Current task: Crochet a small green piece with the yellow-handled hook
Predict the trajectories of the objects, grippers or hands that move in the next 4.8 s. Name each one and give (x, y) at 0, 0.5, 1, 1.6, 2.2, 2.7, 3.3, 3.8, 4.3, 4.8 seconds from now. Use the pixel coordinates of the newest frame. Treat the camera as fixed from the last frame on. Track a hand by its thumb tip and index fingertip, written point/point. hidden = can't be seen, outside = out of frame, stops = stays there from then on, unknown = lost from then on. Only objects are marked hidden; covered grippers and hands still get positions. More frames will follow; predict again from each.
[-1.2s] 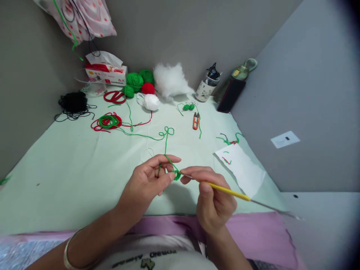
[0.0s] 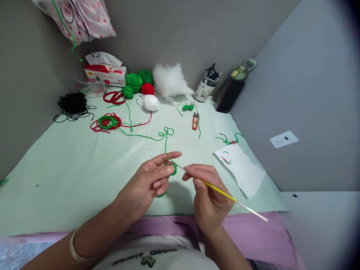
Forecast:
yellow-handled crochet hook: (217, 190) (217, 177) (216, 169) (225, 202) (224, 178) (199, 208) (214, 173) (225, 177) (220, 210) (207, 230)
small green crochet piece: (173, 169) (181, 174) (178, 176) (175, 173) (175, 173) (177, 171) (179, 172) (178, 174) (174, 171) (175, 169)
left hand: (179, 166)/(181, 155) (185, 175)/(183, 156) (179, 170)/(182, 160) (171, 173)/(182, 165) (179, 168)/(181, 155) (183, 169)/(184, 154) (180, 170)/(181, 156) (178, 172)/(178, 161) (172, 170)/(176, 162) (174, 168)/(175, 157)
right hand: (194, 176)/(188, 171) (196, 171)/(190, 169) (208, 167)/(197, 170) (192, 187)/(183, 181) (208, 172)/(198, 173) (185, 180)/(177, 172) (195, 169)/(187, 167) (204, 172)/(193, 172) (191, 192)/(179, 185) (183, 187)/(173, 182)

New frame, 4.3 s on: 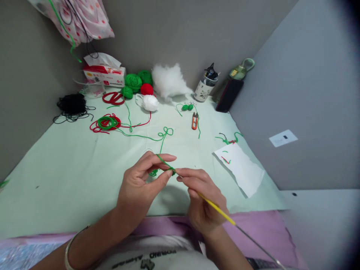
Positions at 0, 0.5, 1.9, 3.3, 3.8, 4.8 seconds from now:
yellow-handled crochet hook: (218, 210) (206, 230) (220, 177) (216, 156) (217, 149) (215, 167)
small green crochet piece: (173, 172) (174, 169) (179, 174) (187, 153) (190, 150) (186, 159)
left hand: (171, 171)/(175, 163) (173, 168)/(174, 157) (184, 172)/(182, 149) (190, 151)/(182, 131) (194, 145)/(189, 132) (192, 155)/(189, 146)
right hand: (190, 193)/(178, 185) (182, 187)/(172, 183) (200, 172)/(192, 171) (189, 155)/(190, 150) (192, 148)/(195, 146) (192, 159)/(185, 157)

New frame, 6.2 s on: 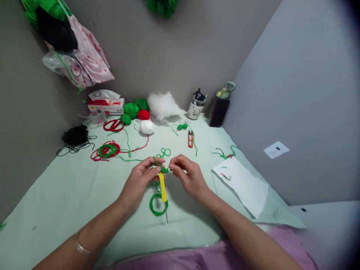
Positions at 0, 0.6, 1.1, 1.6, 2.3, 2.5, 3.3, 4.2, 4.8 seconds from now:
yellow-handled crochet hook: (163, 187) (152, 192) (142, 204) (142, 203) (139, 200) (140, 202) (140, 200) (144, 196) (144, 193)
small green crochet piece: (165, 170) (166, 173) (164, 177) (161, 173) (158, 174) (158, 173) stops
left hand: (165, 165)/(165, 162) (171, 171)/(169, 167) (168, 180)/(161, 178) (171, 178)/(162, 176) (163, 179)/(158, 175) (164, 177)/(159, 173) (167, 179)/(159, 176) (166, 173)/(160, 173) (164, 169)/(152, 170)

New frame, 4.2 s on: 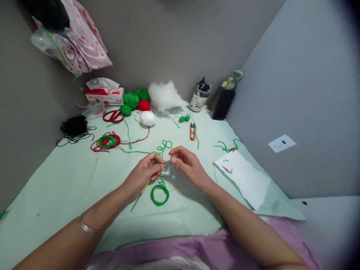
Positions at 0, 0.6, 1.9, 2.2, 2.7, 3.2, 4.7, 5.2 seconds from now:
yellow-handled crochet hook: (145, 187) (145, 184) (149, 183) (149, 183) (150, 186) (149, 186) (161, 185) (156, 185)
small green crochet piece: (161, 163) (162, 165) (160, 164) (161, 165) (163, 165) (163, 165) (171, 167) (167, 165)
left hand: (168, 164)/(161, 164) (165, 160)/(153, 161) (164, 161)/(160, 164) (165, 162)/(160, 162) (167, 165)/(162, 164) (167, 163)/(162, 162) (174, 163)/(166, 164) (171, 163)/(165, 164)
right hand: (168, 158)/(169, 155) (165, 159)/(170, 163) (162, 164)/(159, 167) (163, 164)/(159, 166) (165, 161)/(162, 164) (163, 161)/(165, 163) unknown

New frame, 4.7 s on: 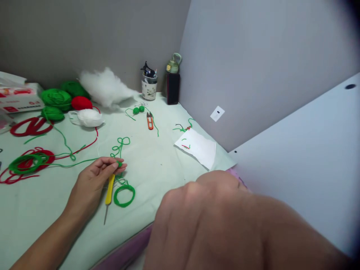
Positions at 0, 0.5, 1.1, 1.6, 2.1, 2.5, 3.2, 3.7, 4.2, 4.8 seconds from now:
yellow-handled crochet hook: (110, 189) (102, 192) (93, 194) (91, 192) (89, 193) (93, 192) (91, 194) (92, 195) (91, 197) (88, 198)
small green crochet piece: (120, 165) (113, 166) (102, 167) (107, 165) stops
left hand: (121, 160)/(114, 164) (116, 162)/(112, 165) (106, 161)/(106, 165) (106, 160)/(108, 165) (106, 162)/(106, 167) (108, 163)/(105, 168) (106, 163)/(105, 168) (107, 164)/(102, 167) (110, 165)/(105, 165) (105, 162)/(98, 165)

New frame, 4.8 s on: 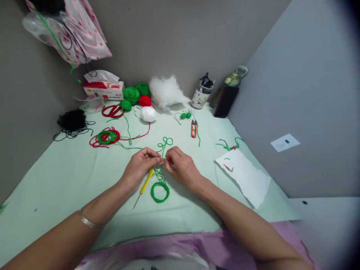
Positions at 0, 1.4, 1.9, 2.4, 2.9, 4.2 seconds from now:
yellow-handled crochet hook: (146, 182) (140, 178) (142, 180) (141, 179) (141, 177) (213, 188)
small green crochet piece: (161, 160) (154, 156) (155, 157) (154, 157) (151, 155) (177, 185)
orange thread snips: (193, 129) (191, 140) (166, 156) (165, 157) (196, 144) (196, 144)
left hand: (165, 158)/(157, 157) (157, 153)/(150, 151) (160, 154)/(153, 154) (158, 153)/(151, 153) (155, 151)/(148, 151) (179, 184)/(172, 164)
right hand: (167, 160)/(166, 163) (193, 142)/(188, 144) (164, 157)/(165, 163) (163, 157)/(164, 162) (170, 153)/(165, 146) (188, 184)/(183, 182)

